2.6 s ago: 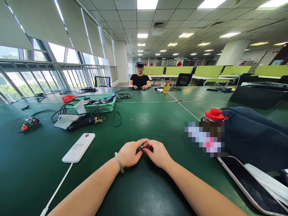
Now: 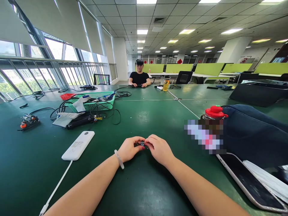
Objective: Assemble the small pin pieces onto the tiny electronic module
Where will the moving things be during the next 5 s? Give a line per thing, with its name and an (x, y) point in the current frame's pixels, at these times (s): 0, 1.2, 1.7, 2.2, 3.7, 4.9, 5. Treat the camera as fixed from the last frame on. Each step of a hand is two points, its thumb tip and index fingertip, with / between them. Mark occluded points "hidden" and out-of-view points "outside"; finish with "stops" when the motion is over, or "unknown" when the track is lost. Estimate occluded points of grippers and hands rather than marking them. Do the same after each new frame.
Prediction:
tiny electronic module: (142, 144) (143, 145) (142, 144) (142, 144) (138, 138) stops
left hand: (145, 148)/(147, 142) (145, 149)/(146, 143) (145, 149)/(147, 144) (146, 148)/(147, 142) (140, 140)/(140, 135) (142, 141)/(142, 136) (143, 142)/(142, 136)

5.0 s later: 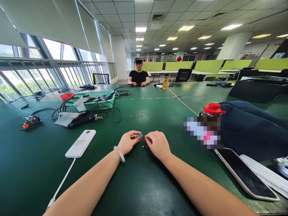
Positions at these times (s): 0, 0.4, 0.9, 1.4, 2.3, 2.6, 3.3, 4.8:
tiny electronic module: (140, 136) (141, 137) (141, 137) (139, 135) (142, 140) (143, 141) (141, 138) hidden
left hand: (143, 139)/(142, 134) (144, 140)/(142, 135) (144, 140)/(143, 136) (140, 134)/(141, 132) (145, 143)/(145, 138) (146, 144)/(147, 140) (144, 139)/(145, 136) (109, 132)/(111, 130)

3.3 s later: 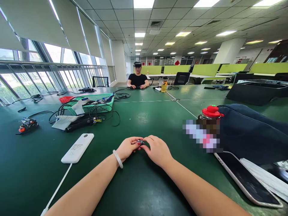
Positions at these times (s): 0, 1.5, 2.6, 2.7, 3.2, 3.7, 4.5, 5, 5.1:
left hand: (143, 143)/(144, 140) (107, 136)/(109, 134) (139, 138)/(141, 137) (138, 138)/(139, 136) (138, 138)/(140, 136) (143, 143)/(146, 141) (140, 138)/(141, 139) (143, 141)/(145, 143) (141, 140)/(143, 142)
right hand: (143, 145)/(144, 142) (145, 144)/(144, 143) (146, 150)/(144, 148) (147, 148)/(144, 145) (144, 150)/(140, 146) (144, 150)/(143, 151) (144, 148)/(140, 150) stops

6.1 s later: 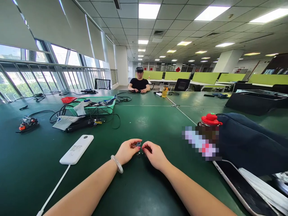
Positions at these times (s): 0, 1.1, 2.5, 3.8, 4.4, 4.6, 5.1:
left hand: (142, 148)/(142, 141) (143, 151)/(145, 145) (137, 148)/(143, 146) (139, 148)/(141, 147) (140, 149)/(142, 147) (142, 150)/(143, 147) (140, 146)/(140, 145)
right hand: (145, 149)/(143, 150) (145, 150)/(144, 150) (143, 154)/(139, 151) (141, 155)/(141, 157) (143, 154)/(143, 156) (143, 155)/(143, 156) (146, 154)/(145, 156)

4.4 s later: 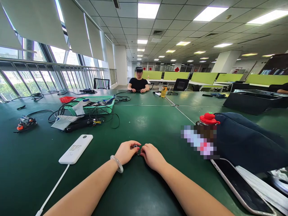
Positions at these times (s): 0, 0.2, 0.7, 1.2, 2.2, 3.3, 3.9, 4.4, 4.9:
left hand: (139, 148)/(141, 146) (141, 149)/(142, 147) (139, 145)/(139, 144) (138, 144)/(137, 143) (140, 145)/(138, 144) (143, 146)/(140, 144) (141, 146)/(141, 145) (140, 146)/(141, 146) (138, 141)/(138, 142)
right hand: (142, 154)/(142, 155) (142, 154)/(142, 155) (145, 153)/(144, 155) (140, 156)/(137, 152) (143, 150)/(142, 153) (144, 144)/(141, 145) (145, 147)/(141, 146) (144, 147)/(141, 146) (149, 148)/(145, 145)

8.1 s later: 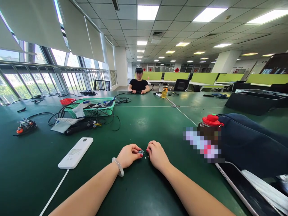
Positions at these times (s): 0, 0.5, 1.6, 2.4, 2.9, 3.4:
left hand: (143, 156)/(141, 152) (143, 157)/(142, 154) (143, 157)/(141, 153) (143, 150)/(141, 149) (143, 154)/(141, 150) (143, 154)/(141, 149)
right hand: (148, 149)/(147, 151) (143, 150)/(141, 153) (143, 151)/(140, 152) (148, 160)/(147, 156) (151, 160)/(150, 158) (153, 154)/(153, 156)

